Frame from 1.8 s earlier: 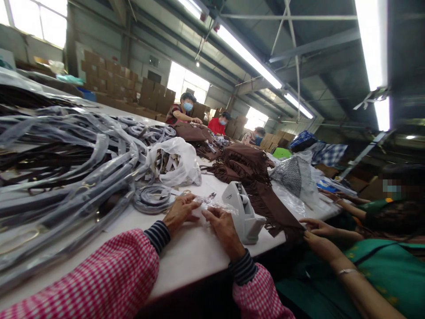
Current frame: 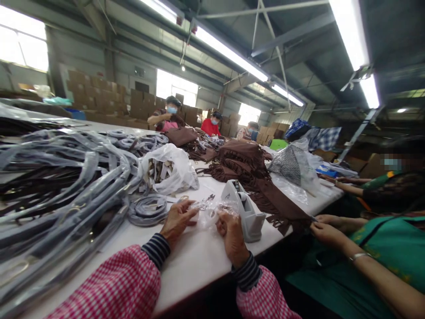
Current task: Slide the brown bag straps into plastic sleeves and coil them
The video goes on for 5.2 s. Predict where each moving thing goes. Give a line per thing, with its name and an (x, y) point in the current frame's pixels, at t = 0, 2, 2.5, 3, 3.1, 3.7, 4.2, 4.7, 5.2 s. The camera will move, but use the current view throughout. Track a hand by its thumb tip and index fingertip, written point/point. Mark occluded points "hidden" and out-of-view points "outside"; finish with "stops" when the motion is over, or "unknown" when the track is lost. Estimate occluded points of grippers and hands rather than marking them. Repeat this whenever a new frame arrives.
small roll of clear tape: (196, 213) hidden (202, 219) (206, 222) (205, 224) (205, 227) stops
clear plastic wrapper: (212, 212) (205, 184) stops

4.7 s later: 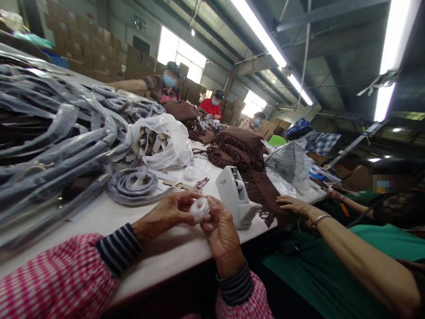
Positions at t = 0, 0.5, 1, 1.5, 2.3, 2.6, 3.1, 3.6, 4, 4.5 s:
small roll of clear tape: (200, 209) (201, 210) (200, 212) (199, 210) (194, 217) stops
left hand: (201, 223)/(205, 202) (201, 225)/(205, 206) (202, 226)/(207, 211) (204, 223)/(207, 208) (199, 230)/(198, 226) stops
right hand: (209, 200)/(208, 199) (199, 213)/(204, 200) (197, 218)/(203, 198) (198, 216)/(200, 200) (202, 215)/(199, 220) (201, 218)/(203, 223) (202, 214)/(204, 224) (200, 211)/(200, 220) stops

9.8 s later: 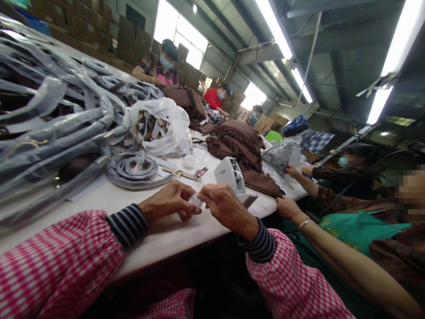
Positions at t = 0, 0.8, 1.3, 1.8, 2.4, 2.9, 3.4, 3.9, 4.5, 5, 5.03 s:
right hand: (199, 197)/(204, 207) (199, 198)/(202, 208) (199, 198)/(198, 205) (198, 200)/(198, 201) (203, 198)/(200, 206) (202, 198)/(201, 206) (204, 197)/(204, 202) (205, 199)/(200, 198) (201, 204)/(200, 202) (204, 202)/(200, 207) (204, 202)/(201, 208)

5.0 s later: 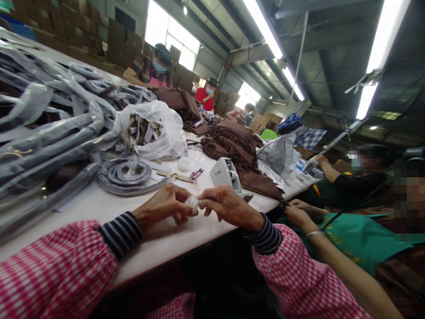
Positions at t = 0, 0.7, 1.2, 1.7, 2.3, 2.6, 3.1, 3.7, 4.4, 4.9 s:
right hand: (199, 203)/(197, 210) (199, 205)/(200, 213) (199, 205)/(200, 213) (198, 204)/(198, 214) (194, 206)/(193, 205) (197, 207)/(195, 204) (196, 208)/(194, 207) (199, 206)/(193, 203) (206, 193)/(202, 193) (184, 197)/(188, 194)

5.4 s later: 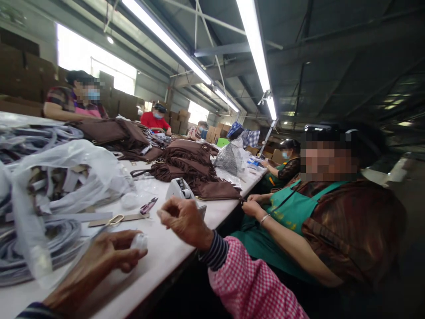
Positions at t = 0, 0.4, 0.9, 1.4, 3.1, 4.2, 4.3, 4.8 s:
small roll of clear tape: (138, 244) (139, 244) (138, 245) (138, 243) (135, 229) (124, 228) stops
black tape dispenser spool: (187, 193) (186, 192) (185, 193) (185, 191) (155, 228) (156, 235) (155, 236) (151, 239)
right hand: (158, 213)/(161, 216) (191, 196)/(184, 192) (187, 194)/(183, 189) (188, 193)/(183, 187) (147, 243)/(149, 231) (150, 253)/(150, 236) (149, 253)/(150, 235) (145, 248)/(144, 237)

